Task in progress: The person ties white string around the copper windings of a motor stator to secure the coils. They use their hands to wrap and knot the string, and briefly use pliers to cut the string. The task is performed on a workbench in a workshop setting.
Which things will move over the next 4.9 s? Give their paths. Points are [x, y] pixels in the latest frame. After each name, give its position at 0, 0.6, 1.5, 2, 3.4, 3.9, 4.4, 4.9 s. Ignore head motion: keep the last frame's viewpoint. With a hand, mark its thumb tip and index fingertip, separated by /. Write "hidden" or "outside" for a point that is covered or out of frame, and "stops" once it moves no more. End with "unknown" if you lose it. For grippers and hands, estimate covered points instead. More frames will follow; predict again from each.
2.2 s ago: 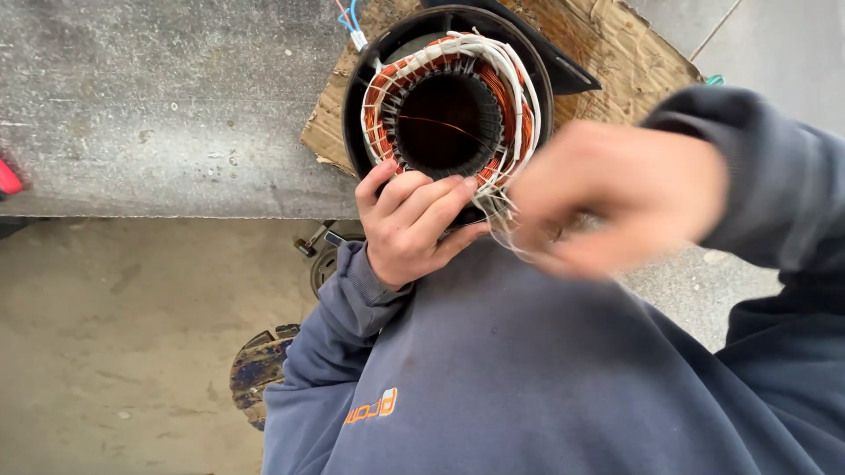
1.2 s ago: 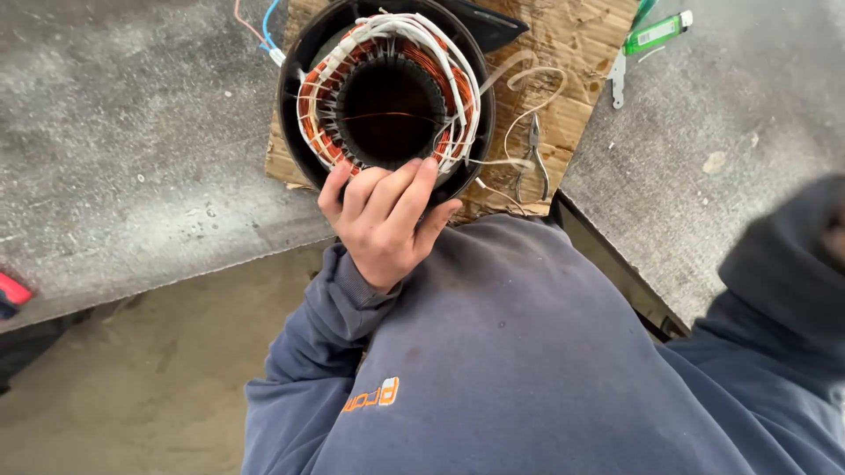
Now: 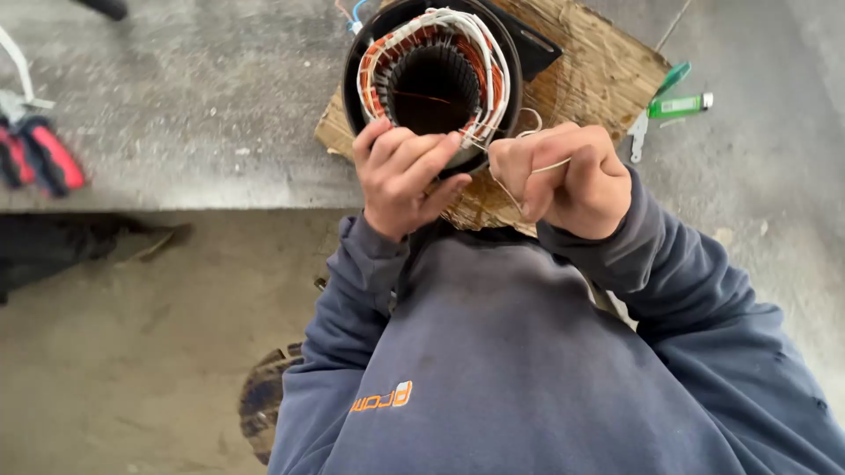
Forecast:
motor stator with copper windings: [433, 82] [461, 101] [462, 103] [465, 90] [474, 104] [465, 90] [473, 65] [478, 63]
white string: [526, 148] [523, 183] [514, 187] [496, 179] [530, 158] [540, 153] [587, 197] [597, 179]
left hand: [469, 173]/[453, 136] [469, 162]/[449, 130] [485, 137]/[440, 122] [475, 123]/[433, 106] [502, 138]/[472, 101] [514, 135]/[482, 94] [521, 137]/[500, 100] [530, 142]/[508, 107]
right hand: [595, 165]/[530, 222] [611, 211]/[556, 232] [596, 200]/[555, 211] [606, 199]/[557, 206] [597, 263]/[585, 262] [618, 256]/[597, 259] [677, 246]/[660, 251] [666, 180]/[676, 167]

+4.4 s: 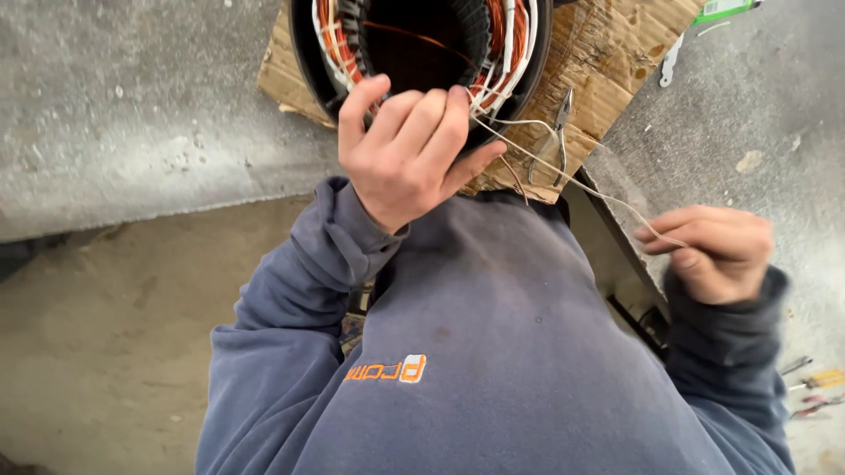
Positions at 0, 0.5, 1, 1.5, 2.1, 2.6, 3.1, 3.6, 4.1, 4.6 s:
motor stator with copper windings: [420, 42] [426, 39] [423, 30] [436, 32] [437, 27] [441, 25] [445, 28] [439, 41] [435, 36] [437, 43]
white string: [574, 181] [585, 172] [502, 163] [497, 100] [490, 128] [500, 123] [511, 118] [546, 132] [515, 167] [559, 125]
left hand: [490, 137]/[460, 89] [501, 143]/[471, 100] [483, 139]/[450, 98] [499, 138]/[469, 98] [501, 143]/[469, 102] [495, 138]/[459, 103] [510, 141]/[471, 93] [506, 155]/[469, 109] [500, 151]/[464, 107] [510, 156]/[464, 109]
right hand: [674, 246]/[655, 243] [668, 175]/[683, 159] [497, 113]/[464, 95] [525, 115]/[485, 95] [511, 129]/[498, 106] [491, 132]/[511, 116] [526, 140]/[525, 84] [624, 159]/[618, 146] [511, 147]/[524, 122] [590, 152]/[585, 144]

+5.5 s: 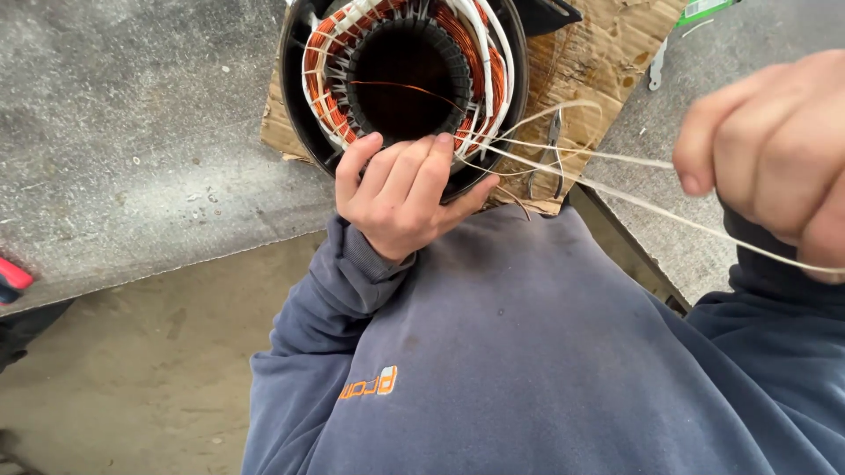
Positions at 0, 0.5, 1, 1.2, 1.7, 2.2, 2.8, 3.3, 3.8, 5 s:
white string: [594, 169] [606, 146] [549, 116] [549, 116] [521, 112] [499, 167] [479, 152] [475, 162] [462, 136] [616, 117]
right hand: [831, 294]/[781, 270] [821, 144]/[806, 149] [622, 157]/[653, 85] [558, 140]/[586, 84] [512, 124]/[540, 74] [529, 226]/[520, 201] [473, 120]/[479, 104] [479, 128]/[486, 106] [472, 139]/[478, 113] outside

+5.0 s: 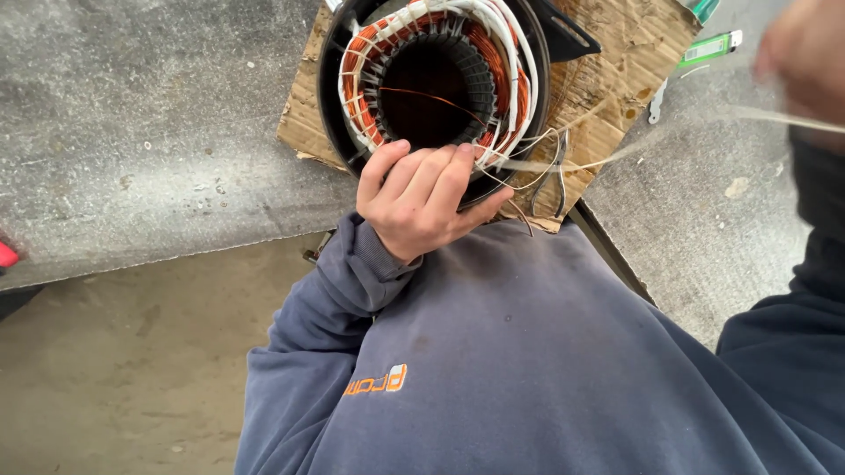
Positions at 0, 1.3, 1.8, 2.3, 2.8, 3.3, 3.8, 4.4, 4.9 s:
motor stator with copper windings: [433, 90] [433, 78] [419, 83] [416, 85] [379, 89] [363, 65] [454, 85] [424, 77] [395, 69]
white string: [607, 156] hidden hidden [530, 98] stops
red-handled cutting pliers: [7, 257] [7, 257] [7, 257] [7, 257] [7, 257] [7, 257] [7, 257] [101, 315] [270, 243]
left hand: [506, 180]/[464, 147] [504, 171]/[464, 135] [497, 173]/[452, 140] [496, 174]/[450, 140] [454, 175]/[410, 146] [452, 137]/[398, 126] [603, 115]/[563, 58] outside [479, 155]/[475, 154]

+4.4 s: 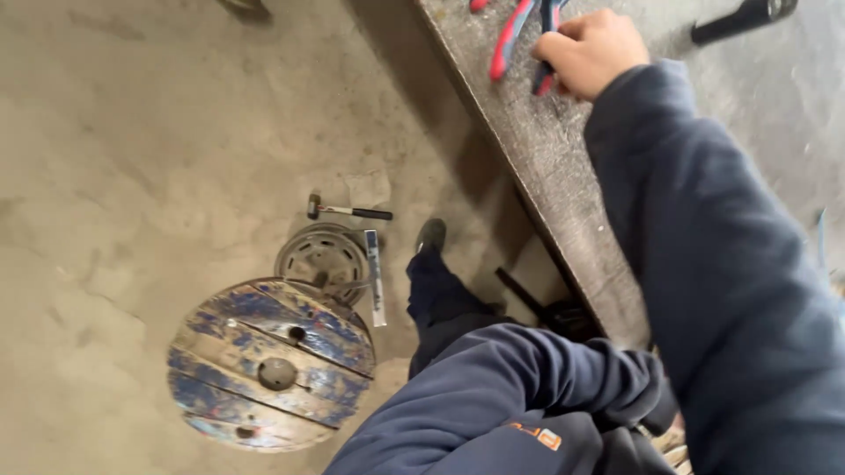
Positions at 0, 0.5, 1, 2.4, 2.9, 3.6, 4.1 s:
motor stator with copper windings: [721, 320] [742, 311] [797, 376] [792, 417] [757, 398] [755, 392] [757, 381]
red-handled cutting pliers: [531, 29] outside outside [642, 381] stops
stained cardboard sheet: [666, 365] [666, 365] [666, 365] [666, 365] [683, 394] [710, 390] [725, 387]
left hand: outside/[782, 453] [685, 372]/[697, 376] [719, 417]/[764, 406] [698, 433]/[756, 432] [698, 441]/[718, 409] [673, 429]/[711, 404] [677, 413]/[711, 385]
right hand: [543, 41]/[549, 53] [835, 455]/outside [683, 458]/outside [660, 474]/[656, 474] [582, 428]/[621, 417] [613, 425]/[622, 404] [650, 424]/[660, 411]

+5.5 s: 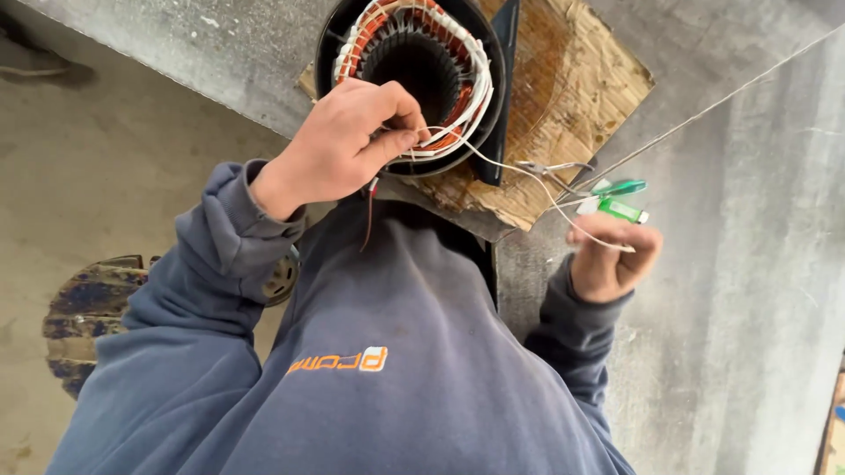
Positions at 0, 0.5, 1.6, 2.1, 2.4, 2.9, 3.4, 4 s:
white string: [522, 172] [450, 199] [411, 92] [414, 92] [461, 122] [509, 118] [456, 90] [458, 64]
left hand: [414, 139]/[412, 132] [395, 127]/[396, 126] unknown
right hand: [611, 241]/[616, 233] [527, 259]/[532, 251] [550, 121]/[538, 130] [498, 125]/[485, 138] [448, 138]/[478, 139] [455, 158]/[471, 155] [454, 194]/[469, 189] [465, 152]/[478, 135]

